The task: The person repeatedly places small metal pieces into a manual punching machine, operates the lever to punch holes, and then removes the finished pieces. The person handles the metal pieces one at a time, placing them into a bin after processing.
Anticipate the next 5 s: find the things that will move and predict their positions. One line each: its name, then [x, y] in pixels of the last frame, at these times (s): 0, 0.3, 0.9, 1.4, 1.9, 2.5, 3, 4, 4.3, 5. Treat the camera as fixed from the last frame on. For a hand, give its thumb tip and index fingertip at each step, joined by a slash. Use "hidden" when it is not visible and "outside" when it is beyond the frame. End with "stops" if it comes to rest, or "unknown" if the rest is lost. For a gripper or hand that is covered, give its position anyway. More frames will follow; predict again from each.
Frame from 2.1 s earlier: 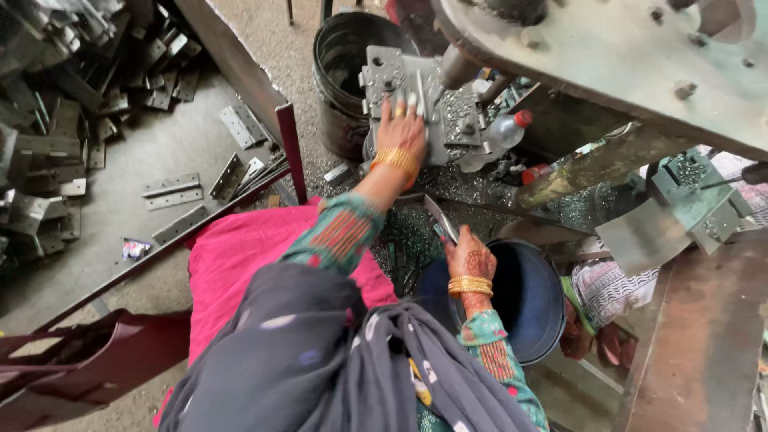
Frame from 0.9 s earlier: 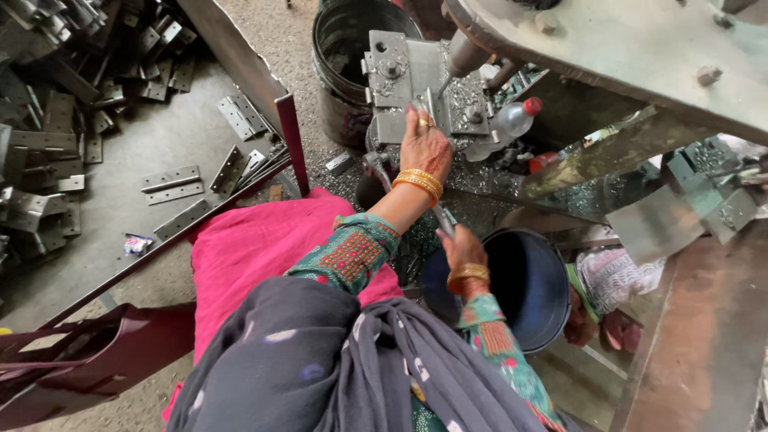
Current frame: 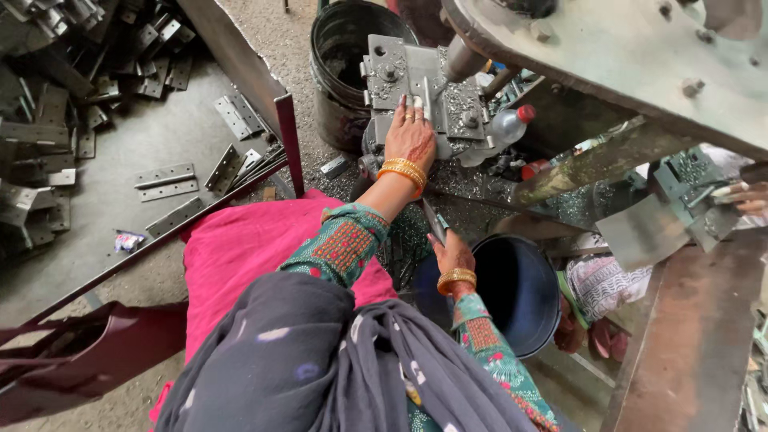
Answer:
metal machine lever: [433, 223] [447, 205] [436, 220] [436, 223] [438, 222] [440, 215] [442, 220] [432, 223] [426, 223] [441, 211]
steel hinge: [424, 98] [425, 84] [427, 85] [414, 79] [418, 68] [418, 68] [418, 68] [418, 68] [418, 68] hidden
steel hinge: [224, 169] [224, 169] [224, 169] [224, 169] [222, 169] [422, 122] [433, 110] [423, 110] [418, 96] [420, 79]
left hand: [432, 125]/[425, 115] [428, 117]/[420, 119] [426, 121]/[421, 109] [419, 109]/[413, 101] [205, 181]/[200, 177] [439, 157]/[436, 148] [432, 141]/[425, 140] [428, 138]/[421, 124] [422, 123]/[416, 112] [418, 111]/[413, 94]
right hand: [431, 231]/[446, 235] [449, 228]/[459, 231] [430, 228]/[446, 232] [429, 234]/[447, 243] [434, 237]/[451, 242] [435, 230]/[447, 228] [438, 226]/[450, 232] [429, 229]/[438, 247] [426, 227]/[441, 241] [443, 229]/[458, 238]

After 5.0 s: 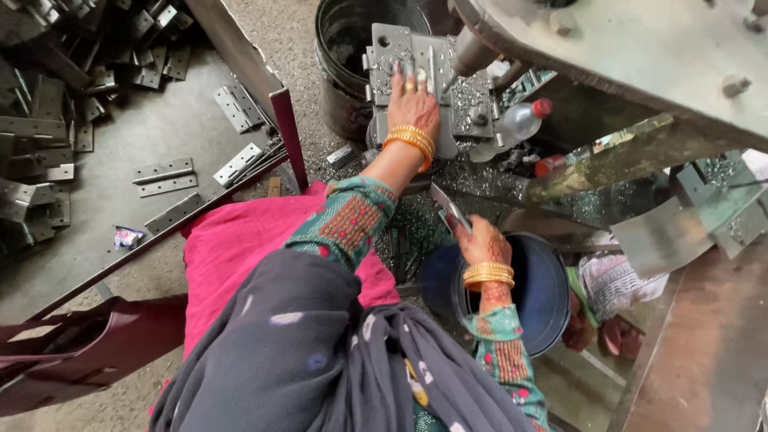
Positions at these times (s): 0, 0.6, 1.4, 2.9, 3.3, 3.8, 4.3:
metal machine lever: [449, 208] [465, 209] [458, 199] [444, 213] [441, 218] [443, 206] [438, 219]
steel hinge: hidden [438, 129] [435, 106] [435, 87] [430, 77] [433, 52] [426, 59]
left hand: [425, 104]/[420, 86] [426, 151]/[427, 135] [445, 143]/[431, 138] [434, 120]/[427, 100] [432, 99]/[426, 81] [434, 95]/[424, 80] [434, 91]/[425, 72]
right hand: [451, 226]/[466, 235] [481, 188]/[487, 185] [468, 189]/[479, 191] [436, 225]/[447, 241] [438, 222]/[452, 232] [432, 221]/[451, 235] [435, 225]/[446, 238]

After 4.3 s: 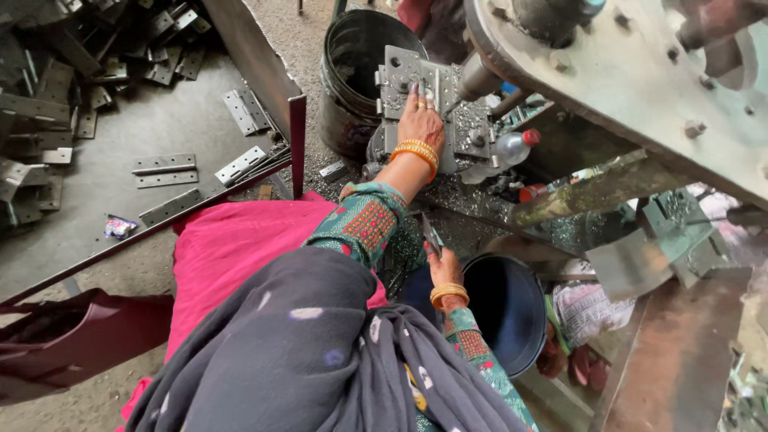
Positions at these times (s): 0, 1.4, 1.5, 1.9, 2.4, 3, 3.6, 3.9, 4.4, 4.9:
metal machine lever: [431, 234] [449, 211] [454, 208] [475, 223] [475, 223] [455, 221] [439, 233] [440, 238] [448, 230] [451, 223]
steel hinge: [240, 166] [242, 152] [272, 153] [483, 197] [455, 150] [442, 137] [444, 122] [441, 125] [447, 99] hidden
steel hinge: hidden hidden hidden hidden [493, 188] hidden hidden hidden hidden [443, 149]
left hand: [439, 116]/[432, 99] [249, 162]/[231, 157] [276, 166]/[264, 165] [475, 213]/[477, 200] [442, 166]/[445, 147] [442, 160]/[435, 150] [441, 147]/[435, 135] [434, 147]/[427, 136] [438, 135]/[433, 124] [433, 183]/[432, 161]
right hand: [428, 239]/[435, 254] [470, 197]/[479, 205] [471, 196]/[481, 203] [479, 197]/[477, 206] [484, 205]/[487, 195] [462, 228]/[470, 222] [437, 251]/[444, 258] [437, 253]/[446, 263] [442, 251]/[454, 266] [456, 228]/[471, 227]

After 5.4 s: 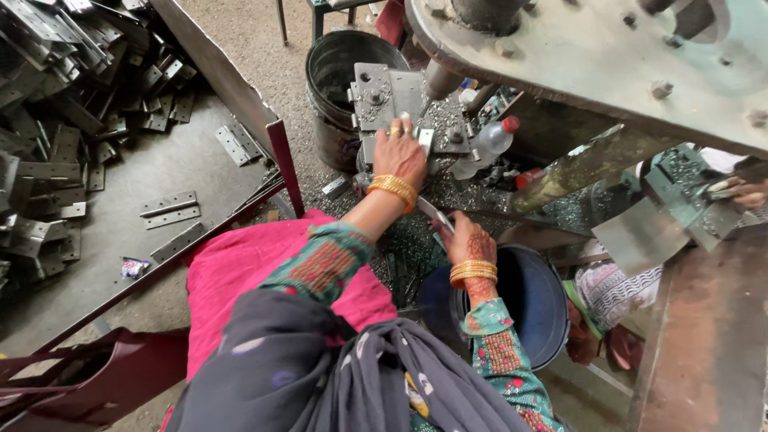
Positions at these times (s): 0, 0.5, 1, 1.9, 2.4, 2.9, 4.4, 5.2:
metal machine lever: [433, 212] [437, 221] [433, 217] [424, 229] [432, 233] [427, 233] [422, 208] [443, 210]
steel hinge: [419, 139] [415, 124] [414, 125] [408, 108] [417, 106] [407, 106] [409, 83] [409, 83]
steel hinge: [238, 143] [238, 143] [238, 143] [238, 143] [238, 143] [238, 143] [201, 164] [414, 145]
left hand: [419, 154]/[412, 152] [431, 146]/[416, 138] [420, 162]/[412, 165] [419, 142]/[410, 141] [418, 129]/[412, 115] [413, 135]/[405, 127] [236, 179]/[218, 169] [419, 172]/[421, 161]
right hand: [435, 220]/[452, 220] [433, 231]/[451, 237] [436, 228]/[450, 238] [425, 240]/[438, 250] [424, 241]/[441, 250] [425, 238]/[438, 245] [466, 195]/[473, 197] [461, 195]/[471, 201]

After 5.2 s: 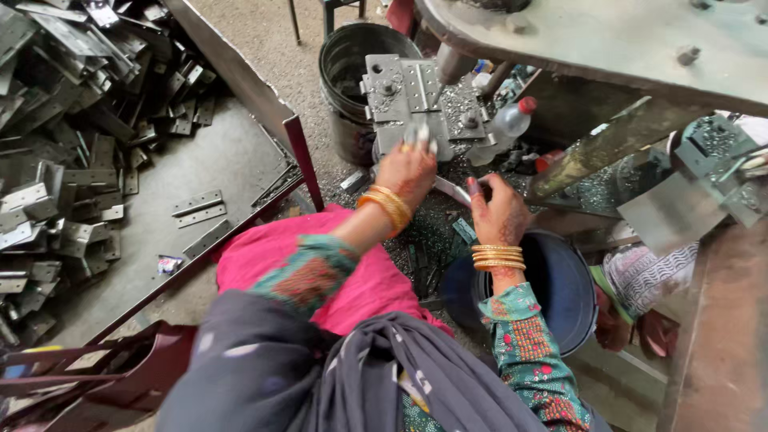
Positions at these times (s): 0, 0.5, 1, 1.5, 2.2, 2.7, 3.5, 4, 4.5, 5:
metal machine lever: [452, 191] [446, 210] [442, 215] [438, 217] [446, 217] [443, 205] [454, 196] [444, 213] [444, 209] [439, 216]
steel hinge: [421, 132] [421, 113] [422, 103] [416, 95] [416, 87] hidden hidden hidden hidden hidden
steel hinge: hidden hidden hidden hidden hidden [422, 102] [427, 141] [422, 114] [419, 105] [412, 90]
left hand: [427, 159]/[429, 148] [428, 138]/[418, 126] [427, 125]/[419, 110] [422, 137]/[417, 126] [416, 123]/[411, 113] [414, 124]/[411, 111] [423, 159]/[418, 150] [430, 137]/[419, 127] [424, 128]/[416, 116] [416, 112]/[407, 97]
right hand: [470, 178]/[481, 184] [448, 220]/[467, 228] [447, 226]/[461, 236] [438, 225]/[450, 234] [446, 230]/[458, 239] [452, 213]/[467, 207] [468, 179]/[478, 183] [445, 226]/[462, 232] [447, 223]/[461, 238] [440, 231]/[457, 240]

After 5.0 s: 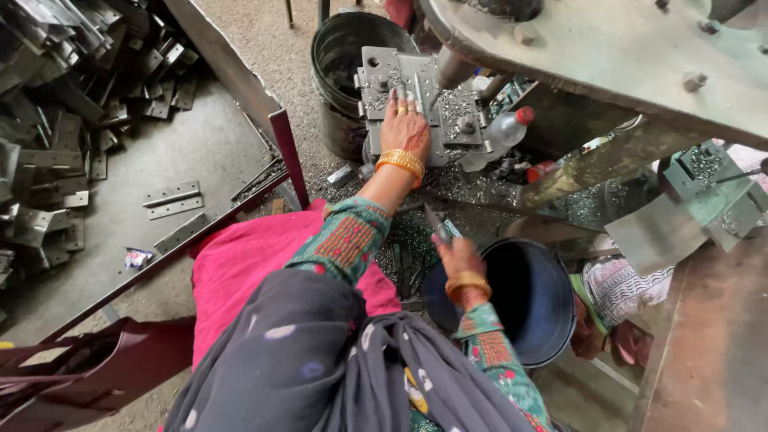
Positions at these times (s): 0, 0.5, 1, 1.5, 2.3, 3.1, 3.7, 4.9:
metal machine lever: [436, 224] [437, 235] [443, 224] [445, 213] [445, 195] [450, 207] [443, 219] [438, 232]
steel hinge: [173, 199] [173, 199] [173, 199] [189, 201] [421, 125] [424, 122] [425, 109] [425, 102]
left hand: [420, 118]/[413, 102] [429, 114]/[417, 104] [252, 190]/[254, 184] [181, 204]/[172, 193] [422, 138]/[419, 118] [431, 143]/[425, 135] [428, 134]/[423, 126] [420, 129]/[420, 114]
right hand: [436, 240]/[452, 250] [434, 242]/[449, 251] [459, 218]/[470, 219] [471, 202]/[480, 207] [462, 188]/[474, 195] [454, 223]/[470, 223] [444, 237]/[457, 248] [437, 243]/[451, 253]

